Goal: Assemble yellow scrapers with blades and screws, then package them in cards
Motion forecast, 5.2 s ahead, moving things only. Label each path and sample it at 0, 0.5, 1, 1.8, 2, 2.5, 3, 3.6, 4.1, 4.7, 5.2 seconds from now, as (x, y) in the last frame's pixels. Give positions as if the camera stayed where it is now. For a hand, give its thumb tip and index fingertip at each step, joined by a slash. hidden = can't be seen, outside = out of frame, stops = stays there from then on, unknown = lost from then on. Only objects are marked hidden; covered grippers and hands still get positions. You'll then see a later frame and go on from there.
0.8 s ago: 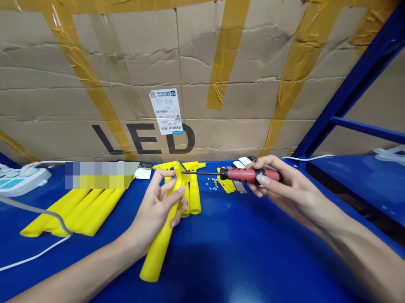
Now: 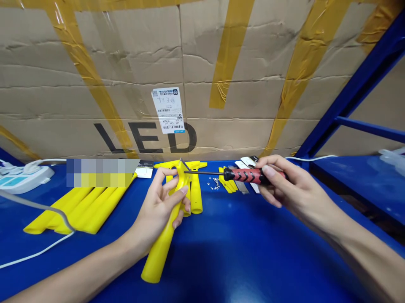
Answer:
yellow scraper with blade: (166, 226) (165, 228) (165, 229) (156, 214) (160, 212) (183, 211) (209, 210) (199, 202) (191, 163) (205, 172) (226, 166)
red and black screwdriver: (237, 174) (237, 177) (240, 176) (258, 158) (264, 177) (249, 195) (256, 211) stops
black and white packaging card: (247, 164) (247, 164) (247, 164) (247, 164) (247, 164) (247, 164) (247, 164) (261, 162) (235, 178) (234, 181) (243, 179)
left hand: (193, 184)/(178, 178) (192, 184)/(178, 178) (193, 185)/(178, 179) (190, 173)/(178, 158) (194, 175)/(181, 158) (217, 177)/(203, 160) (238, 176)/(236, 170) (220, 163)/(219, 161) (193, 150)/(179, 138) (208, 161)/(200, 148) (206, 157)/(182, 133)
right hand: (261, 166)/(256, 172) (260, 165)/(258, 176) (259, 174)/(258, 173) (269, 157)/(263, 160) (258, 168)/(254, 166) (238, 198)/(233, 197) (262, 178)/(252, 169) (271, 163)/(275, 168) (244, 174)/(249, 187) (230, 188)/(236, 168) (245, 168)/(238, 163)

